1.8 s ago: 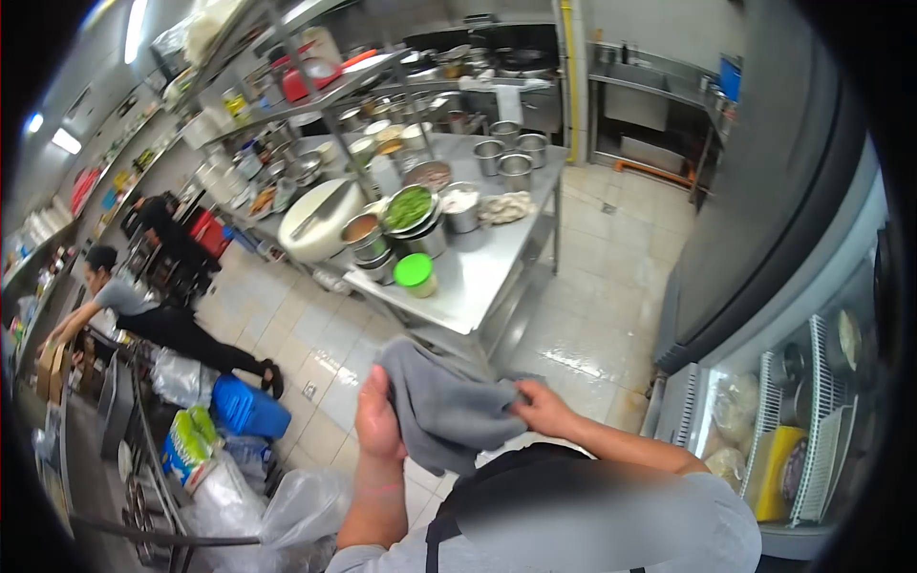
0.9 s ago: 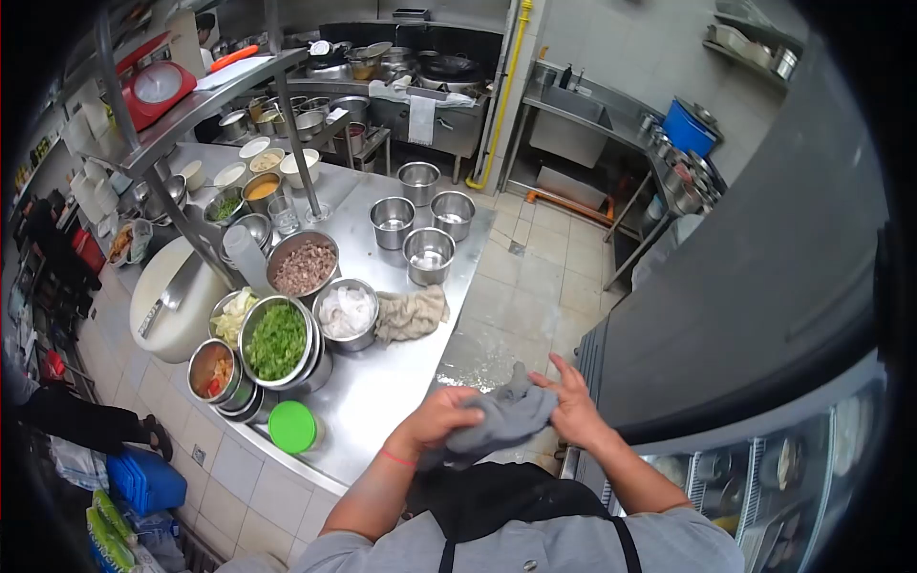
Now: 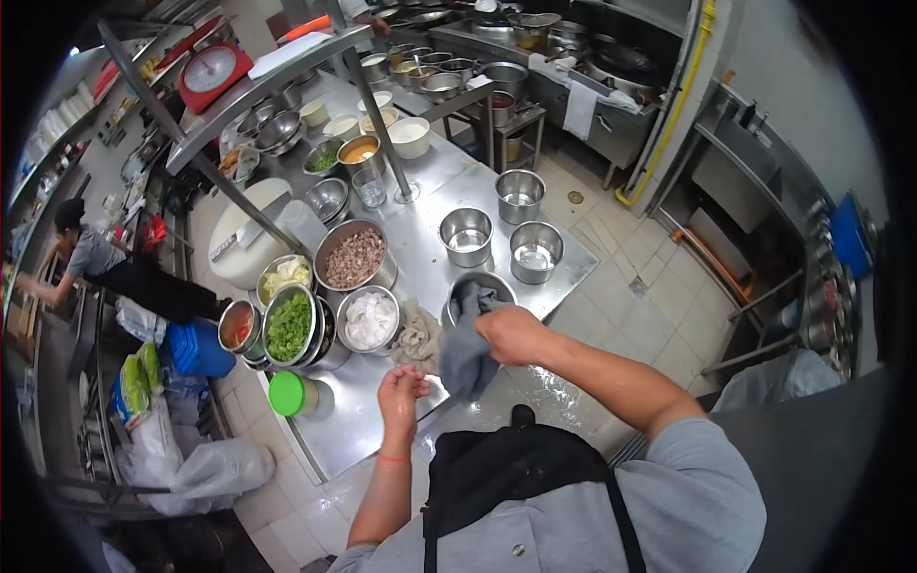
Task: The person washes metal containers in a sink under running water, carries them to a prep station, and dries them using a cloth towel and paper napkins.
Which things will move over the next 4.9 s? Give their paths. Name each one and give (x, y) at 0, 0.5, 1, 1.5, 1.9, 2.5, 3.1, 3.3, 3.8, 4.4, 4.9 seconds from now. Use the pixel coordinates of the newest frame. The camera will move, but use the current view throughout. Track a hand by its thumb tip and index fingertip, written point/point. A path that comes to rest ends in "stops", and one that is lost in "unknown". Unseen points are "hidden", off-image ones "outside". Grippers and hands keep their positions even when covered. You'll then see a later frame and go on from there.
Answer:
gray cloth towel: (467, 347) (533, 400) (537, 297) (495, 329) (539, 210) (656, 264) (661, 252) (634, 242) (556, 254) (590, 228) (571, 250)
round steel container: (479, 298) (526, 330) (477, 307) (422, 270) (415, 261) (643, 181) (526, 231) (456, 273) (523, 220) (448, 270) (536, 223)
left hand: (411, 371)/(418, 366) (518, 356)/(492, 301) (443, 314)/(479, 272) (416, 313)/(392, 227) (339, 293)/(384, 248) (638, 221)/(579, 138) (484, 256)/(468, 219) (387, 317)/(402, 261) (500, 224)/(474, 199) (376, 293)/(418, 260) (516, 256)/(460, 195)
right hand: (495, 346)/(487, 336) (546, 397)/(528, 379) (533, 325)/(516, 289) (428, 264)/(403, 267) (529, 202)/(510, 177) (588, 241)/(560, 215) (637, 245)/(624, 228) (626, 204)/(617, 189) (489, 270)/(469, 266) (580, 254)/(562, 244) (496, 258)/(455, 240)

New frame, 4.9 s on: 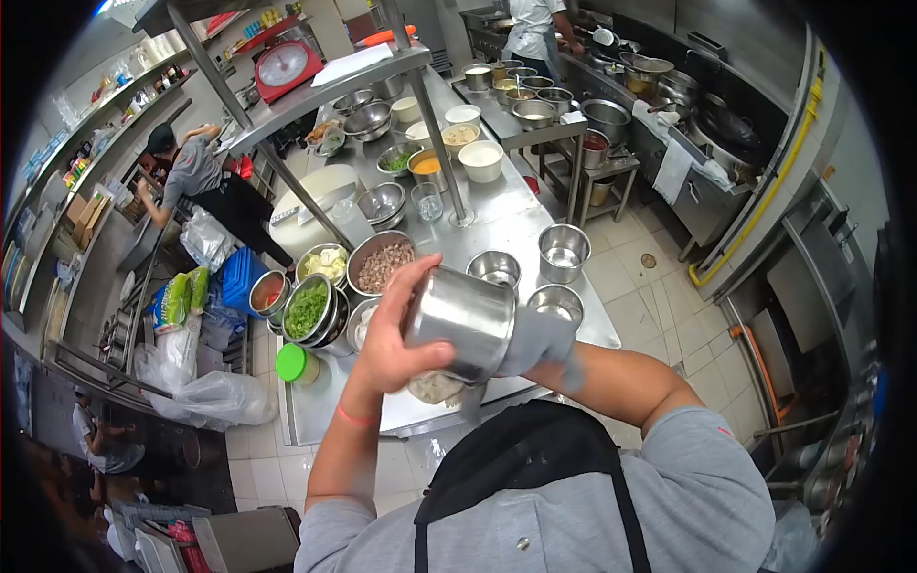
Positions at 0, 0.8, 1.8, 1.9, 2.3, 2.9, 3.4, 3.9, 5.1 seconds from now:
gray cloth towel: (542, 344) (423, 324) (596, 274) (543, 328) (556, 330) (595, 334) (509, 354) (524, 364) (508, 327)
round steel container: (461, 322) (372, 268) (429, 297) (434, 299) (438, 285) stops
round steel container: (555, 308) (555, 308) (555, 308) (555, 314) (556, 325) (531, 334) (459, 334) (480, 302) (458, 353)
left hand: (440, 345)/(430, 262) (398, 326)/(369, 332) (453, 323)/(436, 323) (458, 329)/(441, 322) (482, 355)/(478, 349) (521, 344)/(500, 285) (440, 303)/(482, 296) (410, 334)/(457, 281) (424, 355)/(452, 342)
right hand: (455, 329)/(430, 298) (411, 364)/(401, 323) (586, 293)/(581, 267) (561, 319)/(558, 308) (539, 345)/(531, 336) (525, 326)/(498, 313) (543, 354)/(511, 332) (512, 370)/(497, 345) (485, 337)/(474, 325)

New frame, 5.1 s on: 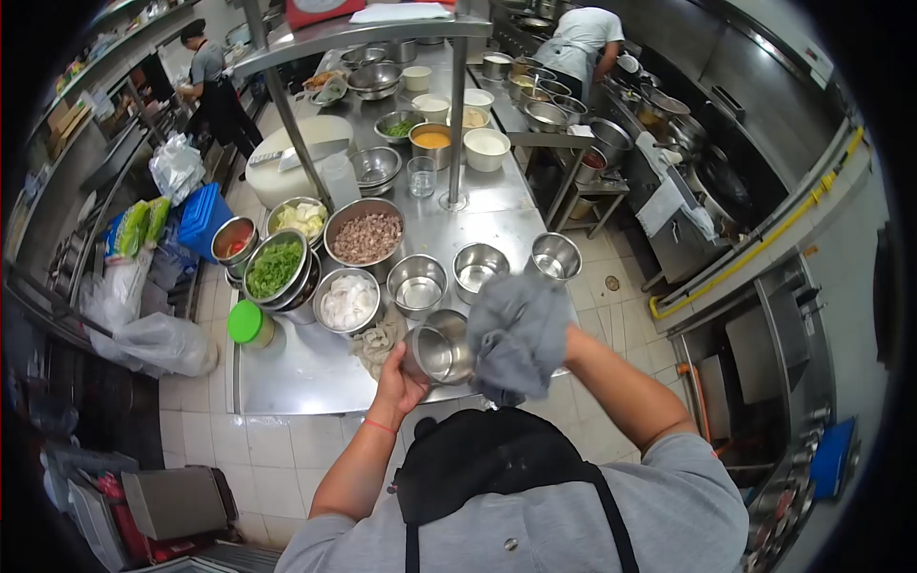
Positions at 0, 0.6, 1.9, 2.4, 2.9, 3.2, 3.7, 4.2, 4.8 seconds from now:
gray cloth towel: (516, 337) (485, 249) (517, 365) (563, 382) (537, 385) (561, 399) (537, 314) (560, 403) (659, 243)
round steel container: (440, 348) (441, 329) (466, 299) stops
round steel container: (480, 269) (480, 269) (496, 325) (509, 348) (525, 346) (535, 345) (467, 324) (540, 355) (437, 369)
left hand: (403, 344)/(431, 333) (407, 327)/(428, 325) (504, 312)/(516, 308) (510, 380)/(526, 297) (531, 346)/(551, 333) (551, 383)/(525, 288) (481, 296)/(528, 306) (554, 357)/(535, 308) (406, 352)/(433, 352)
right hand: (491, 343)/(479, 328) (483, 239)/(483, 231) (494, 349)/(487, 334) (523, 361)/(507, 337) (545, 360)/(530, 344) (542, 321)/(517, 309) (543, 349)/(538, 345) (521, 380)/(509, 358) (650, 219)/(640, 208)

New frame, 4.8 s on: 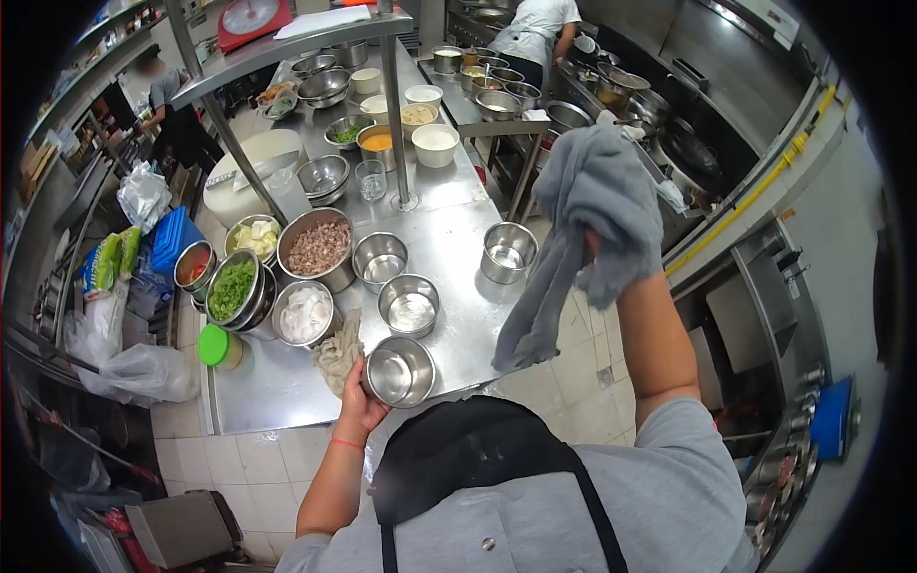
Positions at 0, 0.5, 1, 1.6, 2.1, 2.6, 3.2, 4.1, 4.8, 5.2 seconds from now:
gray cloth towel: (595, 222) (496, 274) (501, 297) (487, 361) (540, 389) (587, 310) (524, 333) (535, 289) (557, 389) (546, 382)
round steel container: (398, 372) (392, 367) (382, 352) (458, 255) stops
round steel container: (507, 252) (512, 250) (512, 286) (449, 355) (470, 328) (398, 307) (460, 281) (486, 219) (475, 264) (471, 309)
left hand: (361, 359)/(389, 356) (340, 364)/(353, 356) (412, 375)/(362, 344) (430, 332)/(465, 332) (448, 342)/(444, 251) (327, 303)/(380, 276) (436, 286)/(459, 239) (486, 284)/(472, 278) (500, 302)/(480, 297) (484, 348)/(477, 338)
right hand: (580, 197)/(570, 186) (495, 262)/(493, 260) (495, 298)/(497, 291) (468, 382)/(449, 359) (459, 347)/(435, 293) (564, 343)/(563, 290) (487, 315)/(471, 285) (491, 324)/(494, 278) (504, 333)/(500, 311) (472, 370)/(461, 360)

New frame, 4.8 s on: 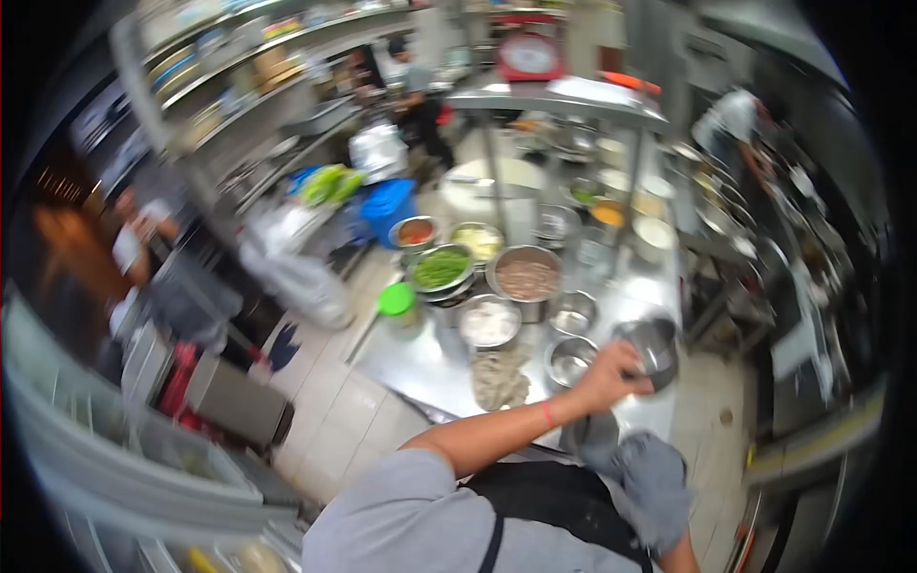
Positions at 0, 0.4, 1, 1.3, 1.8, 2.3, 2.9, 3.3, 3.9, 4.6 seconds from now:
gray cloth towel: (645, 484) (643, 474) (486, 469) (357, 427) (260, 379) (230, 338) (218, 287) (216, 252) (189, 190) (200, 172)
round steel container: (645, 352) (620, 392) (606, 397) (606, 397) (606, 397) hidden hidden hidden hidden hidden
left hand: (646, 392)/(635, 381) (610, 429)/(610, 419) (407, 439)/(429, 438) (269, 407)/(278, 406) (214, 355)/(218, 360) (214, 352)/(213, 351) (197, 273)/(201, 275) (191, 238)/(193, 237) (161, 195)/(163, 193) (189, 149)/(193, 149)
right hand: (636, 416)/(643, 399) (595, 433)/(591, 423) (430, 450)/(436, 451) (341, 427)/(355, 436) (265, 374)/(269, 365) (212, 299)/(211, 298) (207, 279)/(213, 278) (220, 237)/(223, 236) (180, 158)/(180, 155) (183, 160)/(189, 152)

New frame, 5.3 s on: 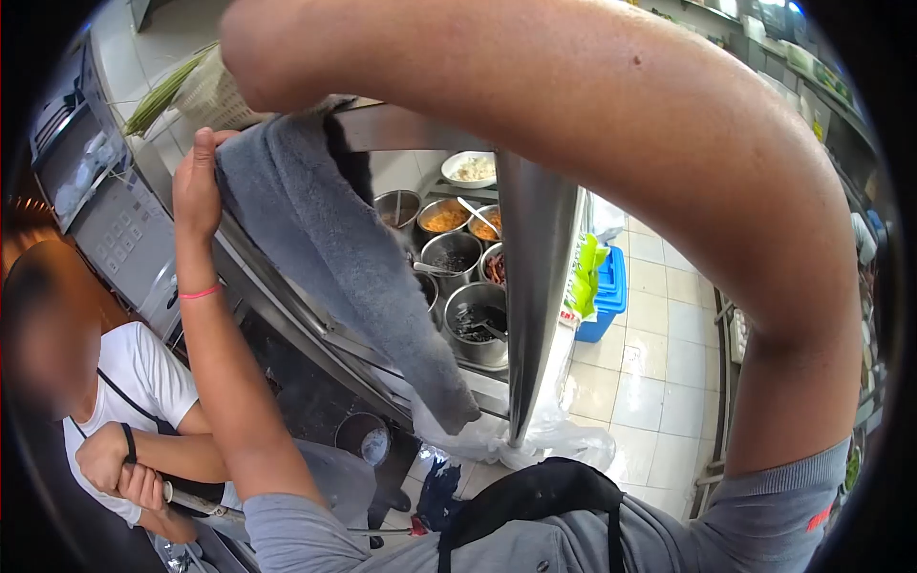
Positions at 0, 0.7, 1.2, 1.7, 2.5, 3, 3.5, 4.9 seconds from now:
gray cloth towel: (337, 244) (328, 256) (404, 276) (404, 276) (404, 276) hidden hidden hidden
left hand: (203, 123)/(235, 144) (179, 150)/(209, 140) (385, 409)/(335, 322) (546, 323)/(539, 313) (422, 335)/(385, 361) unknown
right hand: (262, 100)/(281, 84) (291, 206)/(310, 150) unknown

